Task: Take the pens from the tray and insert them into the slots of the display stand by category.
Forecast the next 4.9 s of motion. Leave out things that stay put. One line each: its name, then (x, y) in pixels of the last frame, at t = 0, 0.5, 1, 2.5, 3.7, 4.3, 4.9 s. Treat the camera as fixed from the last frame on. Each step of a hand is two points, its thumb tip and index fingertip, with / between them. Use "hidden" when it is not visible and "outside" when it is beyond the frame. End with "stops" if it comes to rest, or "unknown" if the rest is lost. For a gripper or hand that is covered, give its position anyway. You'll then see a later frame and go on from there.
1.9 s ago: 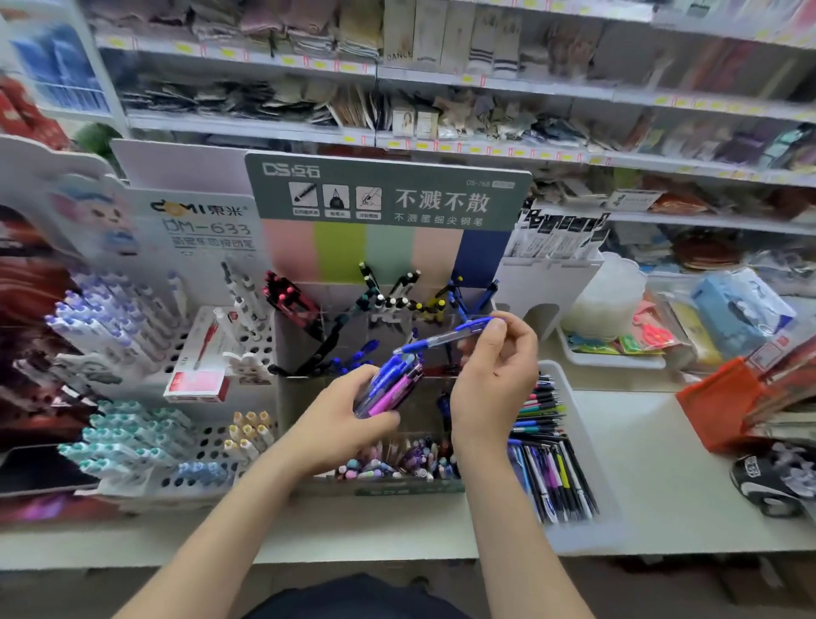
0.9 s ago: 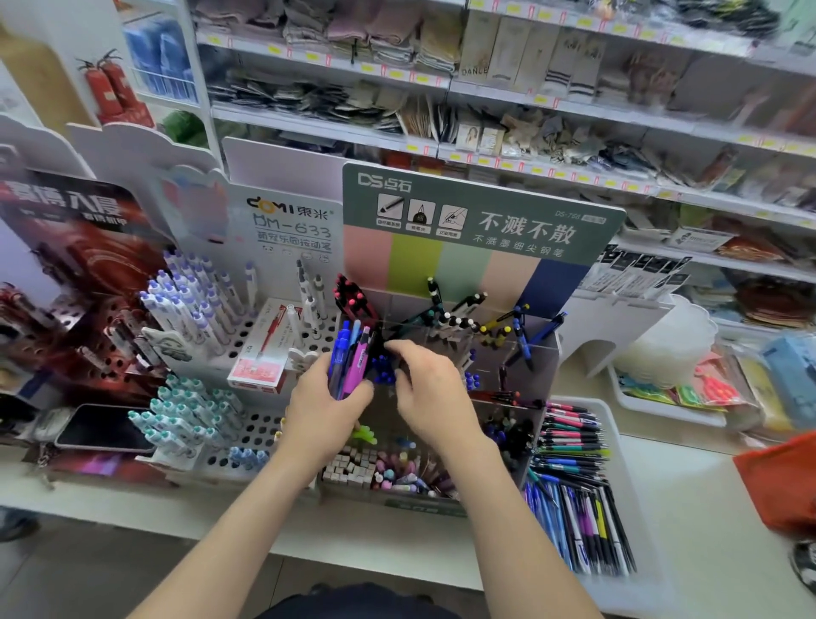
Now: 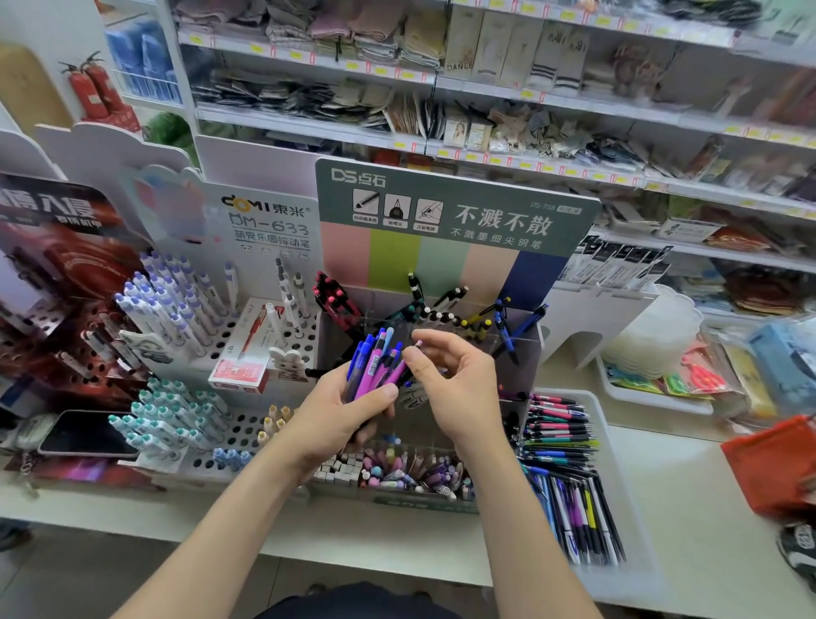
bunch of blue and purple pens: (374, 368) (418, 376) (438, 380) (339, 367) (355, 373) (347, 377) (385, 414)
light blue pen: hidden hidden hidden (352, 354) (369, 365) hidden hidden
left hand: (393, 386)/(389, 387) (430, 402)/(425, 401) (450, 406)/(450, 403) (352, 382)/(359, 360) (368, 391)/(380, 379) (355, 391)/(356, 374) (379, 400)/(385, 404)
right hand: (411, 349)/(415, 334) (546, 367)/(552, 352) (511, 390)/(509, 364) (362, 355)/(359, 346) (389, 357)/(381, 352) (404, 370)/(405, 360) (454, 326)/(439, 330)

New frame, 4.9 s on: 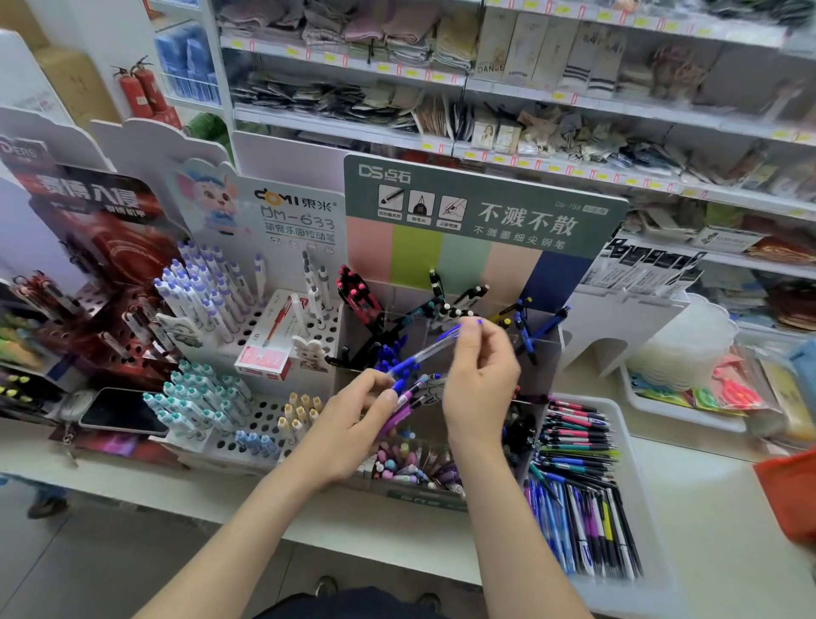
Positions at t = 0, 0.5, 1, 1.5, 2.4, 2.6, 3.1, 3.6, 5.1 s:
bunch of blue and purple pens: (400, 406) (385, 387) (395, 381) (384, 369) (370, 384) (390, 381) hidden hidden hidden
blue clear-barrel pen: (431, 350) (400, 349) hidden hidden hidden hidden hidden hidden hidden
light blue pen: hidden hidden (399, 370) (381, 360) hidden hidden hidden hidden (408, 430)
purple pen: hidden hidden hidden hidden hidden (395, 385) (559, 363) hidden hidden
purple pen: hidden hidden hidden hidden hidden hidden (443, 374) (512, 393) hidden
left hand: (395, 392)/(401, 396) (376, 380)/(378, 382) (384, 381)/(391, 377) (384, 374)/(386, 360) (364, 391)/(367, 379) (383, 390)/(388, 374) (434, 388)/(443, 375) (492, 402)/(501, 384) (546, 540)/(544, 542)
right hand: (472, 322)/(457, 325) (417, 352)/(410, 344) (482, 318)/(470, 317) (411, 337)/(404, 331) (405, 426)/(392, 413) (410, 380)/(403, 373) (582, 368)/(578, 354) (545, 381)/(537, 370) (566, 528)/(625, 513)

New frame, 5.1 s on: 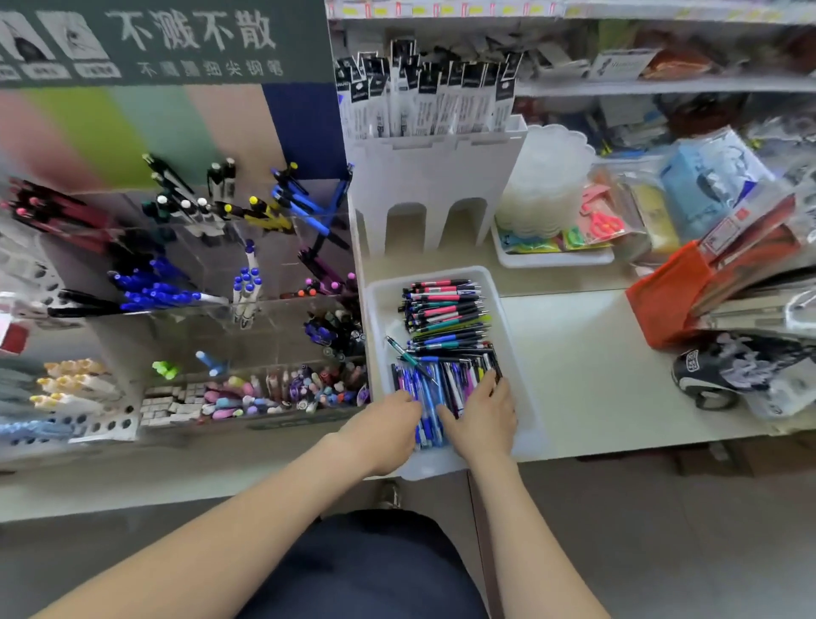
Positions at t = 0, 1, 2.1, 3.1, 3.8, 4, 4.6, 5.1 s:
bunch of assorted pens: (464, 383) (465, 377) (458, 355) (298, 283) (177, 246) (180, 228) (169, 219) (173, 255)
yellow and black pen: hidden hidden hidden (319, 259) (291, 173) (275, 178) hidden hidden
left hand: (407, 425)/(408, 427) (421, 392)/(433, 387) (459, 335)/(465, 365) (320, 279)/(323, 285) (191, 232)/(202, 232) (198, 219)/(208, 218) (186, 212)/(199, 213) (197, 258)/(201, 243)
right hand: (441, 404)/(497, 373) (451, 398)/(485, 384) (448, 372)/(467, 348) (361, 303)/(335, 289) (304, 169)/(313, 158) (282, 181)/(283, 164) (262, 197)/(255, 183) (213, 218)/(201, 220)

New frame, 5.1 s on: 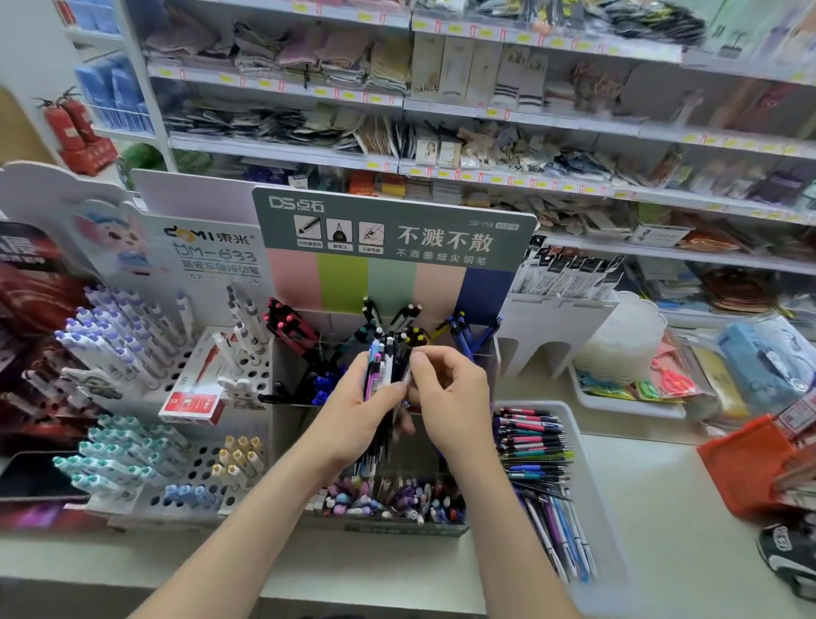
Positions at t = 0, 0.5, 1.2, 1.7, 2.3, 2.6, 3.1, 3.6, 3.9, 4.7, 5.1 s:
bunch of assorted pens: (383, 375) (324, 394) (337, 409) (264, 405) (263, 405) (251, 406) (271, 395) (310, 390) (315, 389) (320, 378) (325, 376)
white pen with blue ends: (408, 371) (434, 370) hidden hidden hidden hidden hidden hidden hidden hidden hidden
black pen: hidden hidden (368, 421) (308, 363) hidden hidden hidden hidden hidden hidden hidden
black pen: hidden hidden hidden hidden (343, 351) (295, 385) hidden hidden hidden hidden hidden
white pen with blue ends: hidden hidden hidden hidden hidden hidden (332, 396) (392, 393) hidden hidden hidden
white pen with black ends: hidden hidden hidden hidden hidden hidden hidden hidden hidden (420, 318) (399, 313)
left hand: (403, 381)/(404, 369) (345, 410)/(338, 400) (359, 417)/(357, 411) (285, 394)/(284, 398) (289, 401)/(293, 394) (277, 398)/(282, 391) (295, 396)/(299, 387) (328, 383)/(327, 385) (333, 387)/(329, 394) (338, 367)/(342, 370) (345, 369)/(351, 376)
right hand: (420, 353)/(410, 353) (476, 362)/(470, 350) (397, 377)/(385, 383) (320, 355)/(322, 345) (374, 332)/(379, 319) (303, 372)/(304, 365) (376, 351)/(365, 353) (401, 388)/(404, 368) (379, 398)/(373, 356) (444, 304)/(442, 293) (405, 315)/(402, 306)

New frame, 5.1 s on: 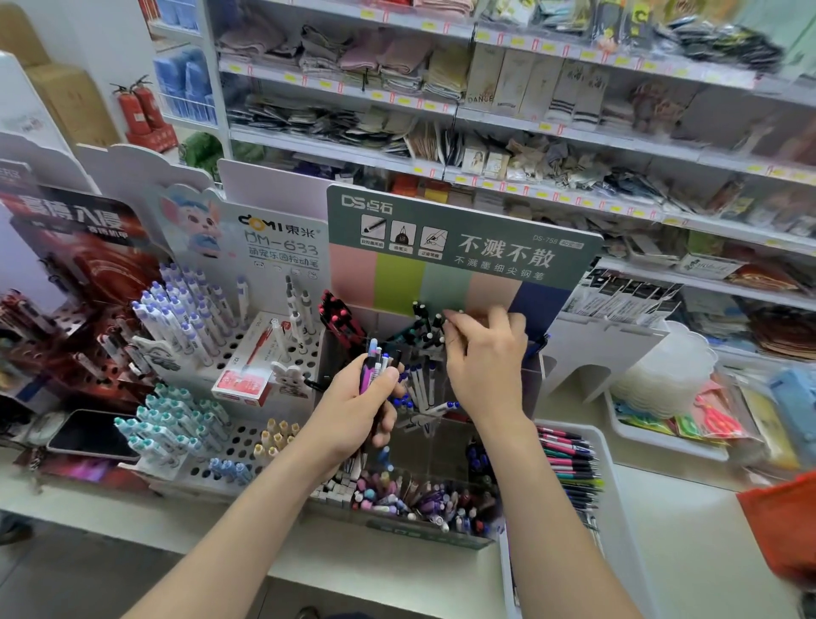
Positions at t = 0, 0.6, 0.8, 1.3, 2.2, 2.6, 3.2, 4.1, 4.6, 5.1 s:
bunch of assorted pens: (374, 373) (361, 372) (313, 365) (311, 373) (375, 378) (376, 381) (389, 377) hidden hidden hidden
black pen: hidden (420, 381) (413, 359) hidden hidden hidden hidden hidden hidden hidden
white pen with black ends: hidden hidden hidden hidden (387, 385) (388, 387) (469, 331) hidden hidden hidden
light blue pen: hidden hidden hidden (309, 361) (377, 364) (376, 367) (401, 367) (411, 403) (390, 428) hidden
purple pen: hidden hidden hidden (300, 382) (362, 383) (362, 384) (378, 379) (351, 395) (360, 414) (373, 413)
left hand: (394, 368)/(397, 376) (376, 363)/(388, 372) (329, 355)/(339, 352) (333, 366)/(331, 372) (389, 372)/(391, 374) (389, 379)/(394, 380) (402, 371)/(401, 387) (361, 395)/(373, 402) (345, 416)/(357, 416) (358, 423)/(375, 411)
right hand: (455, 322)/(452, 313) (464, 349)/(455, 349) (460, 345)/(455, 340) (355, 367)/(350, 363) (446, 394)/(444, 386) (433, 385)/(427, 363) (487, 328)/(490, 310) (449, 388)/(448, 368) (403, 417)/(402, 397) (391, 418)/(389, 401)

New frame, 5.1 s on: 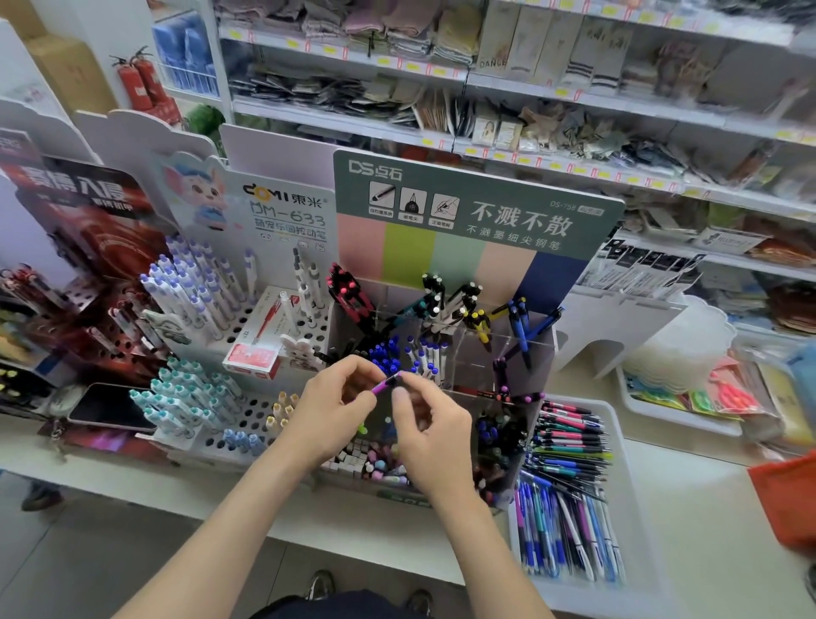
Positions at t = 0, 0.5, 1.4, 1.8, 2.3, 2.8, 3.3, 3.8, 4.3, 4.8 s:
bunch of blue, black and purple pens: hidden hidden hidden (580, 516) (572, 508) (585, 506) (626, 557) (617, 460) (611, 455) (627, 448)
purple pen: (384, 385) (549, 371) hidden hidden hidden hidden hidden hidden hidden hidden
left hand: (369, 395)/(385, 383) (475, 387)/(479, 379) (561, 515)/(559, 518) (522, 554)/(529, 545) (524, 539)/(527, 541) (527, 544)/(525, 544) (558, 535)/(554, 548) (647, 464)/(633, 473) (640, 455)/(654, 469) (656, 447)/(649, 434)
right hand: (402, 390)/(399, 373) (583, 362)/(577, 352) (577, 508)/(592, 491) (558, 525)/(615, 517) (558, 528)/(590, 524) (576, 527)/(583, 527) (611, 547)/(625, 560) (591, 489)/(645, 433) (582, 475)/(658, 409) (612, 465)/(574, 440)

